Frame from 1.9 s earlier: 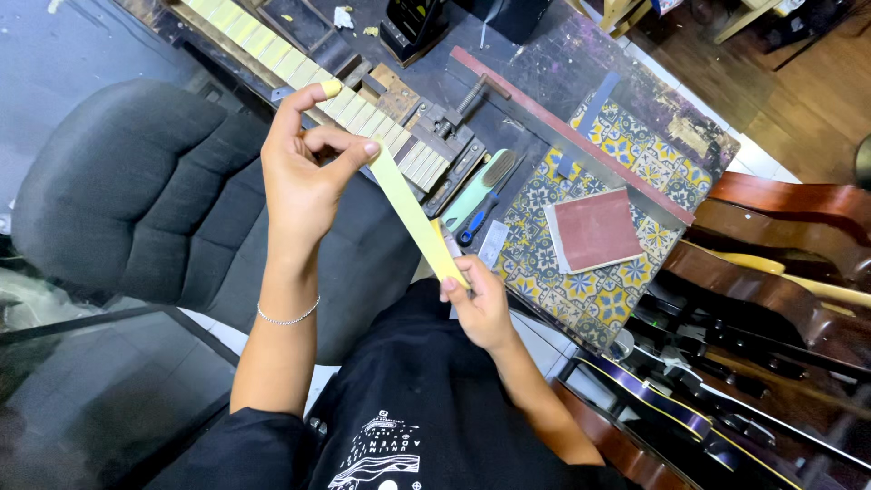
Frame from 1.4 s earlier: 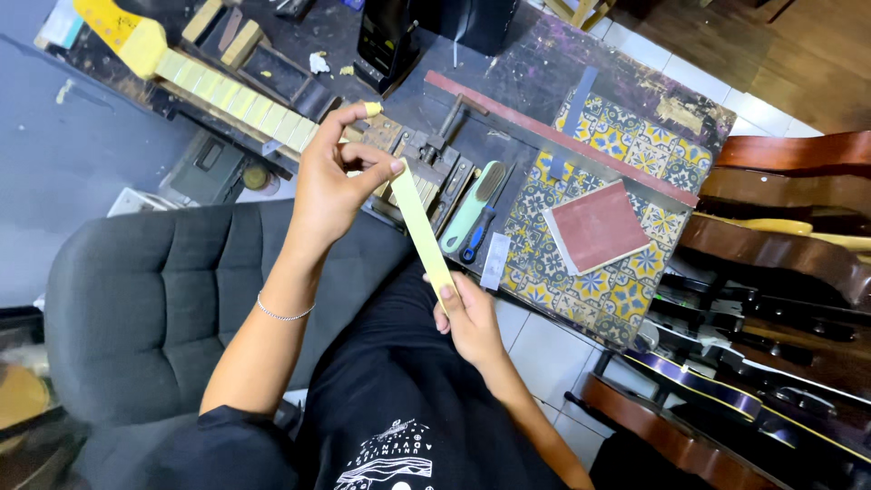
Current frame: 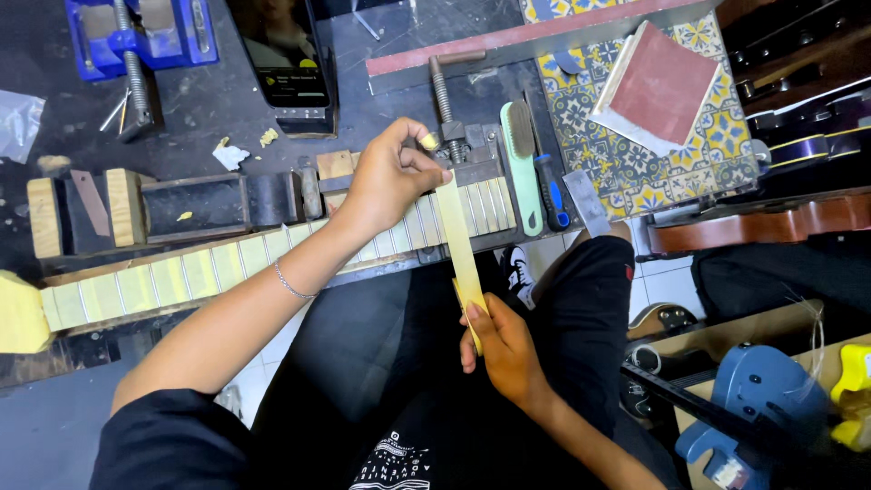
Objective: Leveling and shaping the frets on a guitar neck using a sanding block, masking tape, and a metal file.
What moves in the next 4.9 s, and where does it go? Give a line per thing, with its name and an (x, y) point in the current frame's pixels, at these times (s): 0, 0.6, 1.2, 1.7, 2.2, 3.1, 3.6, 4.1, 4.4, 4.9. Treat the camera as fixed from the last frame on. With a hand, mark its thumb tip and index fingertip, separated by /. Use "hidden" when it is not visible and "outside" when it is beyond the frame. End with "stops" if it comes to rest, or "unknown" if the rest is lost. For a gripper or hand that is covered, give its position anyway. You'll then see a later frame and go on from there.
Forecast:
yellow masking tape roll: (470, 310) (484, 304) (499, 319) (497, 313) (497, 315) (493, 311) (495, 307) (496, 306) stops
left hand: (446, 178)/(434, 146) (460, 173)/(439, 150) (473, 183)/(450, 164) (471, 181)/(451, 161) (470, 184)/(449, 164) (470, 188)/(451, 169) (468, 187)/(437, 171) (467, 181)/(439, 173) (469, 196)/(455, 175) (466, 192)/(439, 176)
right hand: (470, 307)/(459, 325) (480, 303)/(473, 324) (497, 316)/(486, 334) (494, 312)/(482, 328) (493, 313)/(480, 331) stops

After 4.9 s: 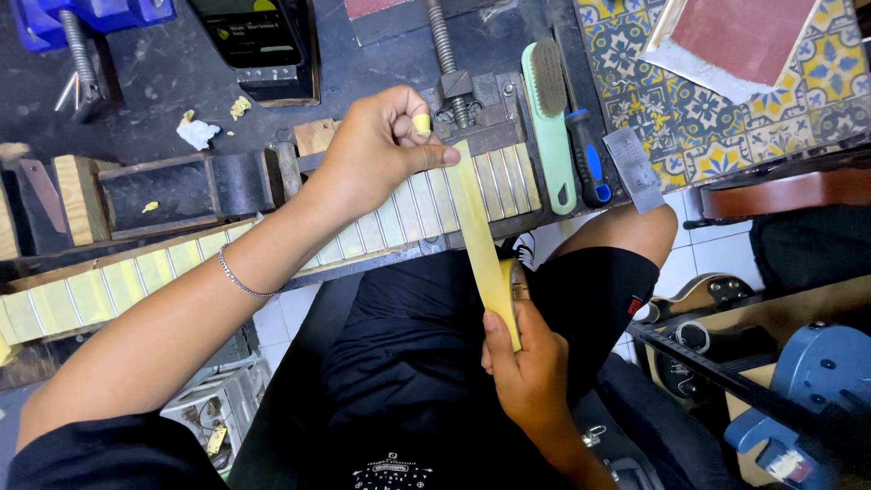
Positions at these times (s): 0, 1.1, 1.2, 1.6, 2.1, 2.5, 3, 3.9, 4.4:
left hand: (456, 157)/(417, 140) (455, 154)/(409, 133) (454, 155)/(410, 134) (451, 154)/(404, 131) (453, 151)/(403, 127) (452, 151)/(401, 125) (452, 154)/(401, 129) (445, 170)/(454, 124) (444, 163)/(471, 125)

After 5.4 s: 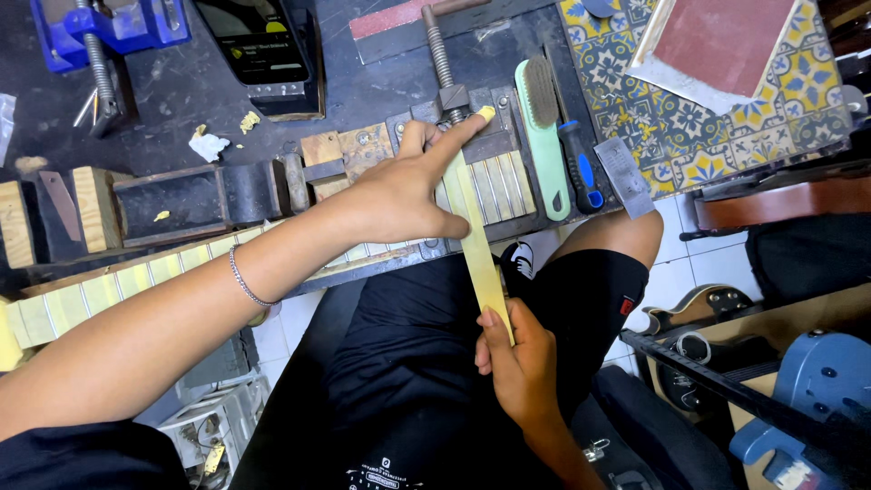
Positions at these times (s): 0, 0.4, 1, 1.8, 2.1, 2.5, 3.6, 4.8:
yellow masking tape roll: (495, 304) (497, 302) (497, 303) (503, 313) (489, 316) (480, 312) (496, 324) (496, 319)
steel utility knife blade: hidden hidden hidden (255, 299) (255, 299) (297, 289) (472, 249) hidden
left hand: (468, 235)/(483, 118) (442, 167)/(480, 109) (444, 173)/(482, 114) (492, 325)/(509, 306) (371, 318)/(360, 319) (257, 309)/(253, 300) (431, 271)/(444, 257) (451, 267)/(470, 251)
right hand: (487, 312)/(478, 330) (488, 311)/(479, 329) (488, 314)/(478, 330) (498, 321)/(487, 348) (496, 322)/(482, 353) (492, 326)/(470, 337) (497, 326)/(481, 344) (497, 323)/(481, 337)

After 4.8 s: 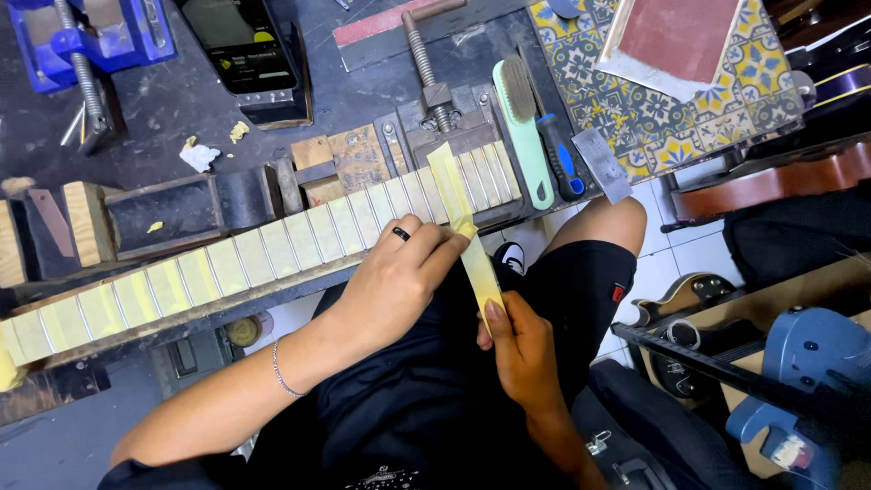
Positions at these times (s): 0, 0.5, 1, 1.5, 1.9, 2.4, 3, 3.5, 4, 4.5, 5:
yellow masking tape roll: (490, 302) (491, 304) (497, 292) (498, 296) (525, 322) (497, 327) (480, 307) (482, 302) (516, 297) (503, 302) (503, 314)
left hand: (444, 252)/(461, 235) (445, 249)/(462, 233) (448, 252)/(463, 236) (429, 250)/(457, 237) (389, 290)/(408, 274) (315, 296)/(328, 276) (327, 274)/(328, 268) (444, 334)/(444, 297) (498, 341)/(520, 306) (502, 346)/(517, 291) (496, 359)/(515, 308)
right hand: (492, 305)/(477, 322) (492, 305)/(479, 325) (490, 312)/(492, 341) (501, 311)/(491, 334) (529, 334)/(512, 353) (501, 342)/(488, 359) (493, 341)/(466, 337) (471, 338)/(463, 326) (581, 297)/(576, 256) (572, 313)/(577, 329) (575, 310)/(578, 322)

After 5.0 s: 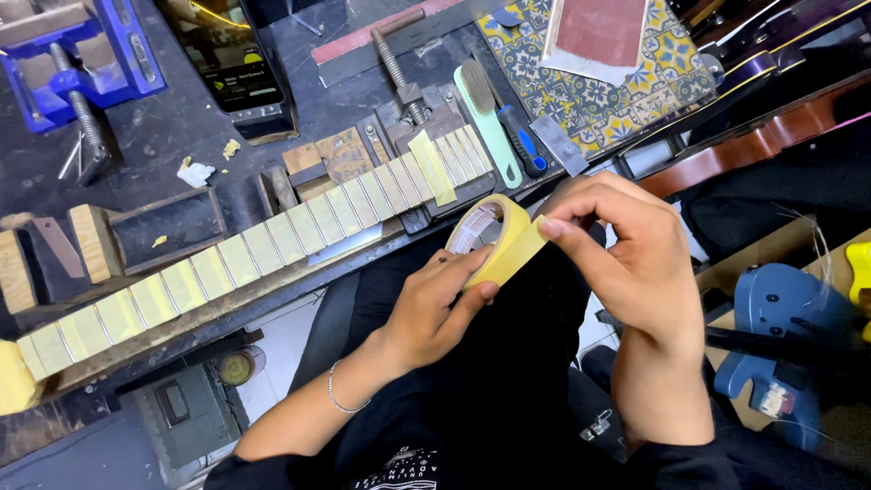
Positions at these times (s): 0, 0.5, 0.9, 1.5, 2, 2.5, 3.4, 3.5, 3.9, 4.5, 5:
yellow masking tape roll: (490, 242) (493, 248) (491, 243) (492, 254) (496, 262) (500, 259) (493, 258) (492, 259) (491, 261) (492, 268) (508, 289)
left hand: (489, 287)/(499, 246) (480, 288)/(501, 253) (485, 289)/(499, 250) (483, 298)/(500, 265) (488, 312)/(501, 282) (492, 309)/(492, 273) (489, 307)/(483, 276) (490, 308)/(483, 279) (487, 314)/(484, 286) (488, 317)/(483, 292) (482, 334)/(480, 310)
right hand: (545, 218)/(549, 230) (541, 218)/(547, 230) (555, 247)/(556, 250) (532, 223)/(537, 231) (529, 236)/(532, 239) (534, 231)/(535, 234) (524, 231)/(527, 234) (522, 234)/(526, 236) (524, 237)/(527, 240) (524, 250)/(534, 253) (561, 297)/(495, 255)

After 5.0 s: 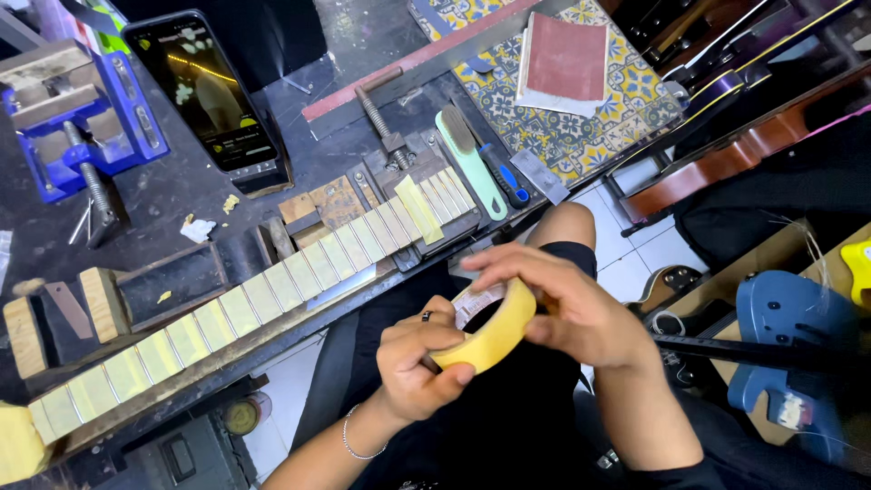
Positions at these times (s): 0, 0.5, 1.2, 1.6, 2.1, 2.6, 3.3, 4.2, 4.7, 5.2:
yellow masking tape roll: (486, 324) (473, 310) (578, 138) (562, 137) stops
left hand: (468, 368)/(467, 345) (469, 315)/(452, 340) (363, 335)/(364, 327) (362, 340)/(363, 333) (400, 194)/(383, 173) (398, 193)/(399, 164) (420, 228)/(389, 138) (390, 182)/(383, 136) (389, 183)/(379, 151) (385, 181)/(381, 160)
right hand: (532, 330)/(474, 292) (487, 308)/(486, 307) (558, 145)/(568, 146) (526, 159)/(527, 146) (450, 229)/(451, 221) (446, 232)/(446, 240) (464, 204)/(464, 202) (421, 222)/(428, 146) (400, 191)/(402, 116) (407, 196)/(396, 110)

